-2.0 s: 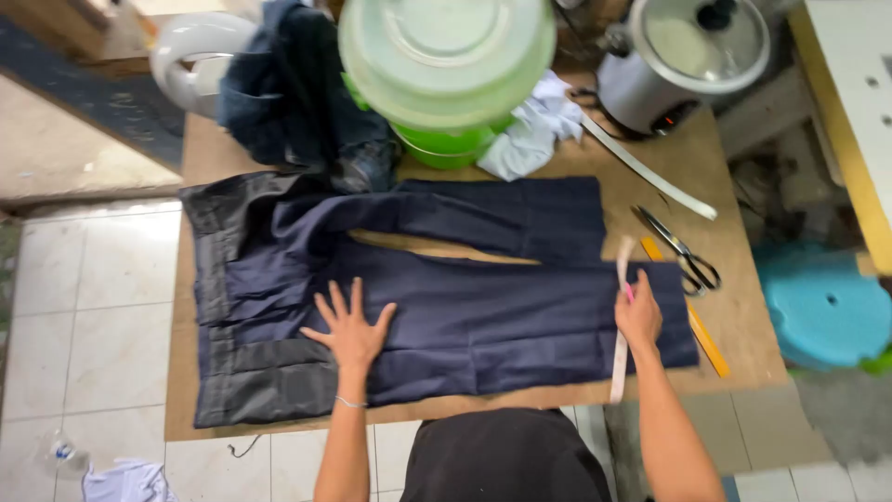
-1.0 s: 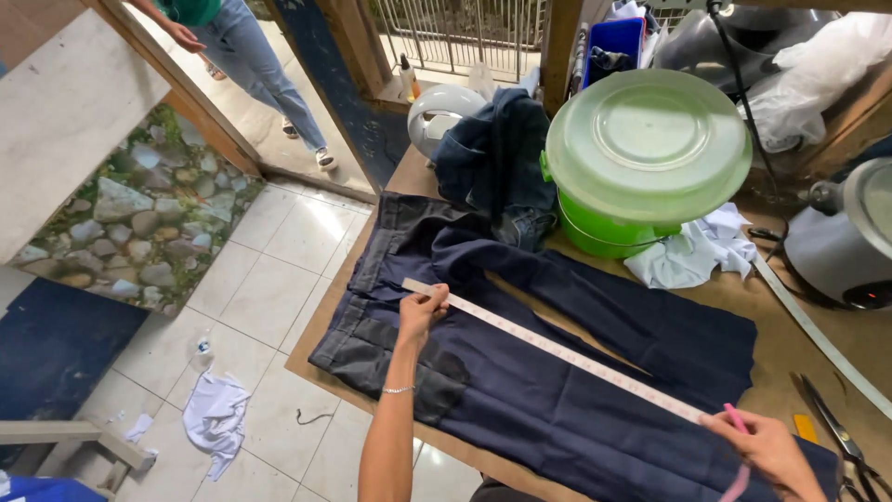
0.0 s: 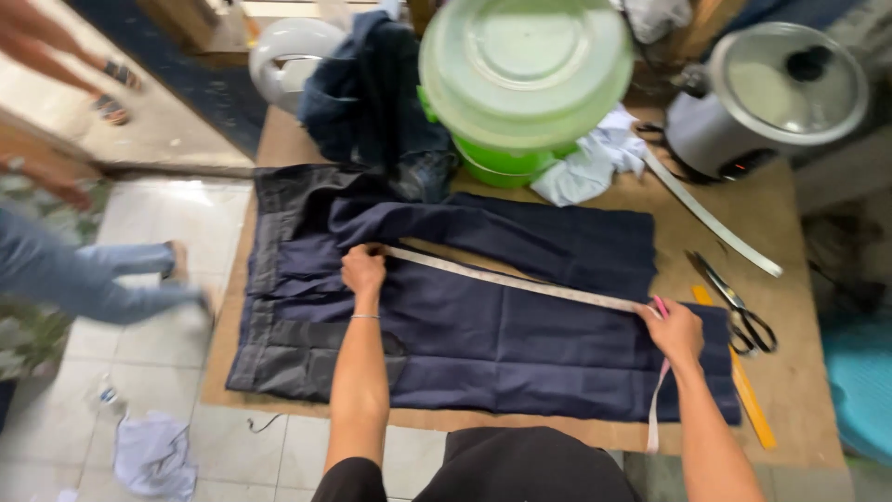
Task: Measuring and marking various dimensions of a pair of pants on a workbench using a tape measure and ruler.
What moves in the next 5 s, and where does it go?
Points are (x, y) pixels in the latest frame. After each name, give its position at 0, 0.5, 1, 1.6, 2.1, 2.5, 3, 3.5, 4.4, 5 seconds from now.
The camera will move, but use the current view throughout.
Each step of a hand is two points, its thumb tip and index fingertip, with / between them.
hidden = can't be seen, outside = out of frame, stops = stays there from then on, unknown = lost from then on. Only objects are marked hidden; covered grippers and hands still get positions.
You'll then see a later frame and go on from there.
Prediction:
white tape measure: (530, 286) (555, 294) (543, 291) (528, 289) (536, 291) (520, 291) (505, 306) (605, 303) (535, 347) (533, 352)
pink marking chalk: (659, 305) (648, 307) (558, 297) (540, 305) hidden hidden hidden (619, 327) (559, 373) (550, 372)
left hand: (377, 255)/(377, 250) (461, 277)/(459, 265) (518, 309)/(531, 291) (510, 310)/(532, 295) (514, 308)/(531, 293) (516, 313)/(530, 295) (565, 405)/(568, 387) (545, 409)/(555, 374) (523, 303)/(533, 292) (515, 307)/(537, 290)
right hand: (638, 304)/(650, 308) (631, 309)/(647, 309) (553, 301)/(559, 293) (539, 309)/(542, 307) (541, 301)/(546, 304) (535, 306)/(540, 306) (513, 331)/(528, 318) (600, 323)/(603, 323) (542, 364)/(539, 368) (526, 360)/(526, 364)

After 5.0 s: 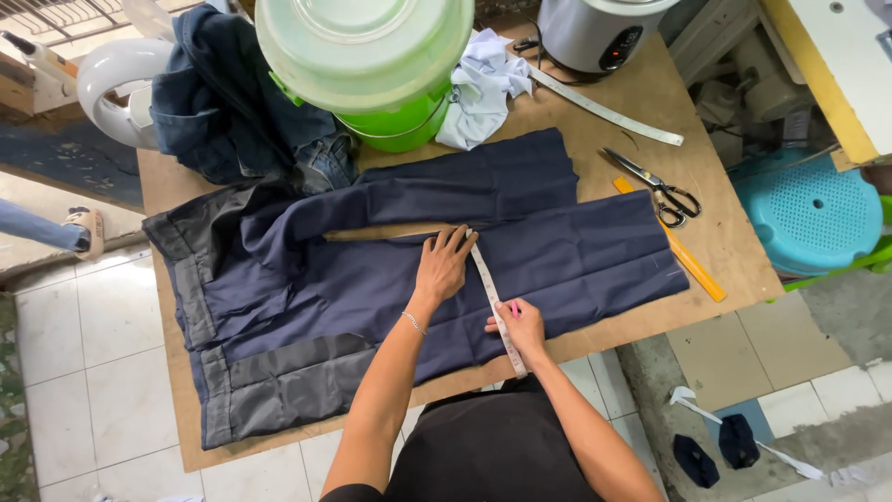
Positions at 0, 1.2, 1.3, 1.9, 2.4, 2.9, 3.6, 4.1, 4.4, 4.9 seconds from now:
white tape measure: (492, 296) (493, 299) (495, 299) (499, 310) (497, 311) (496, 312) (494, 314) stops
pink marking chalk: (513, 308) (527, 338) (527, 338) (526, 361) (526, 357) (527, 360) hidden hidden hidden hidden
left hand: (460, 260)/(476, 237) (457, 261)/(473, 235) (459, 261)/(473, 235) (475, 262)/(475, 235) (494, 288)/(476, 235) (491, 287)/(475, 235) (494, 301)/(472, 234) (487, 298)/(487, 234) (493, 311)/(486, 285) (500, 345)/(488, 287)
right hand: (488, 305)/(490, 309) (502, 345)/(510, 339) (502, 348)/(510, 342) (513, 361)/(512, 346) (508, 361)/(513, 345) (510, 360)/(520, 356) (508, 365)/(509, 338) stops

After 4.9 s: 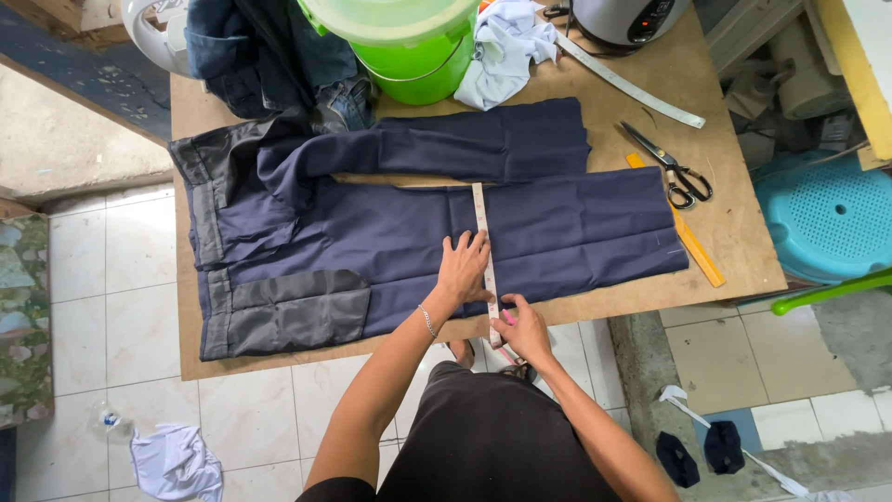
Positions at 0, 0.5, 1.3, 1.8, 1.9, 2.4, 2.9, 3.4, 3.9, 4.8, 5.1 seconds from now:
pink marking chalk: hidden hidden hidden hidden hidden hidden hidden (509, 227) (503, 288) (503, 293) (504, 286)
left hand: (491, 301)/(486, 244) (488, 302)/(485, 246) (494, 244)/(489, 216) (350, 216)/(420, 167) (353, 215)/(422, 166) (495, 320)/(493, 267) (490, 306)/(489, 267) (492, 312)/(489, 266) (493, 320)/(489, 264) stops
right hand: (491, 322)/(502, 300) (493, 239)/(488, 229) (478, 230)/(473, 193) (477, 220)/(474, 189) (473, 225)/(475, 189) (480, 228)/(477, 188) (476, 223)/(475, 186) (514, 231)/(510, 219) (501, 291)/(501, 286) (504, 298)/(503, 291) (505, 287)/(500, 289)

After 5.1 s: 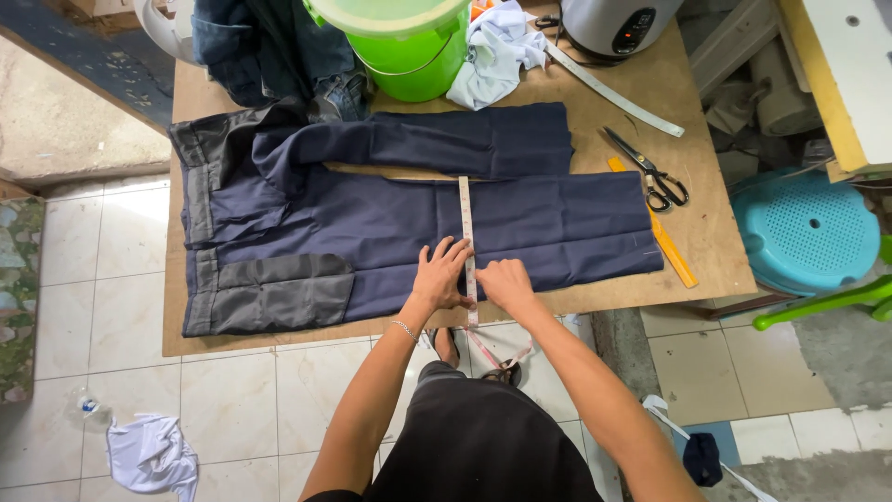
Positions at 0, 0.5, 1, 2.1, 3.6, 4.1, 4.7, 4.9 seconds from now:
white tape measure: (470, 262) (474, 259) (470, 265) (339, 249) (328, 244) (325, 245) (337, 253) (343, 257)
pink marking chalk: (485, 276) (488, 266) (476, 242) (341, 276) (342, 276) (338, 273) (344, 279) (351, 285)
left hand: (472, 310)/(471, 256) (475, 305)/(480, 242) (375, 274)/(356, 235) (342, 200)/(342, 192) (329, 162)/(343, 162) (319, 169)/(323, 164) (345, 213)/(343, 180) (343, 215)/(342, 181)
right hand: (487, 279)/(483, 281) (475, 272)/(489, 267) (462, 248)/(471, 250) (323, 274)/(328, 274) (324, 269)/(324, 283) (321, 270)/(320, 281) (322, 272)/(324, 285) (324, 282)/(333, 287)

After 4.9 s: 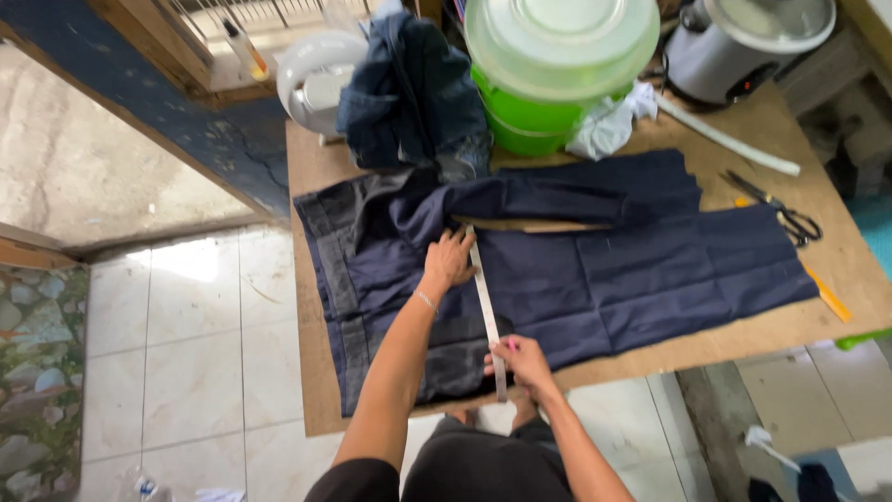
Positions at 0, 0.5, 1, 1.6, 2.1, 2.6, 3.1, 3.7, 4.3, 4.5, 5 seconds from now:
pink marking chalk: (510, 346) (530, 373) (531, 375) (526, 380) hidden hidden hidden (529, 379) stops
left hand: (477, 271)/(473, 237) (484, 294)/(475, 233) (477, 291)/(474, 233) (477, 288)/(477, 232) (470, 236)/(472, 227) (478, 230)/(480, 221) (478, 231)/(482, 220) (474, 229)/(473, 225) (488, 273)/(477, 236) (486, 271)/(476, 233) (487, 289)/(476, 234)
right hand: (483, 345)/(486, 348) (504, 377)/(522, 374) (499, 384)/(523, 376) (499, 390)/(523, 378) (515, 373)/(534, 401) (534, 362)/(520, 372) (507, 370)/(515, 389) (507, 369)/(515, 385) (503, 370)/(520, 386) (500, 369)/(516, 385) (507, 373)/(506, 383)

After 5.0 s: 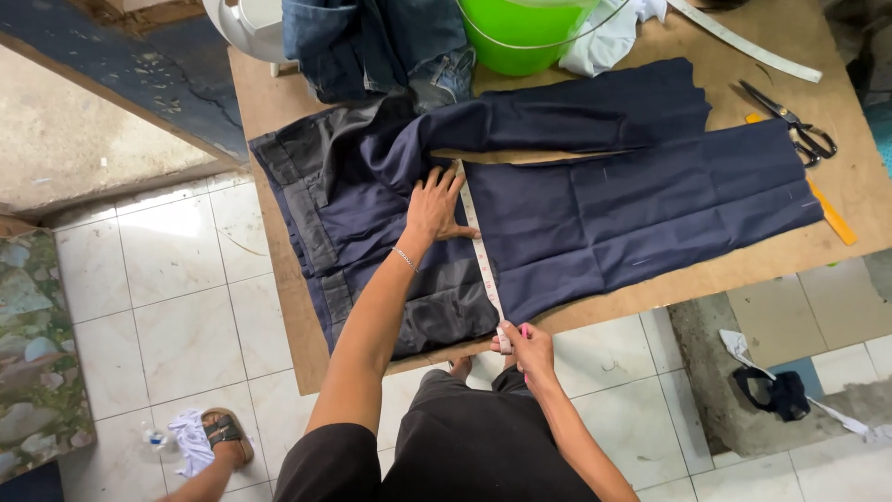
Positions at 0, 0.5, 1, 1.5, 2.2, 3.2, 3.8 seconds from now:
pink marking chalk: (525, 332) (526, 331) (520, 340) (524, 336) (524, 337) (515, 337) (503, 313)
left hand: (478, 238)/(463, 177) (488, 242)/(478, 232) (481, 247)/(476, 230) (489, 276)/(477, 225) (480, 234)/(462, 172) (499, 326)/(487, 295) (497, 339)/(485, 297)
right hand: (502, 323)/(502, 333) (501, 327)/(505, 339) (496, 335)/(500, 338) (502, 336)/(509, 346) (496, 337)/(508, 348) (502, 339)/(516, 355) (505, 316)/(506, 310)

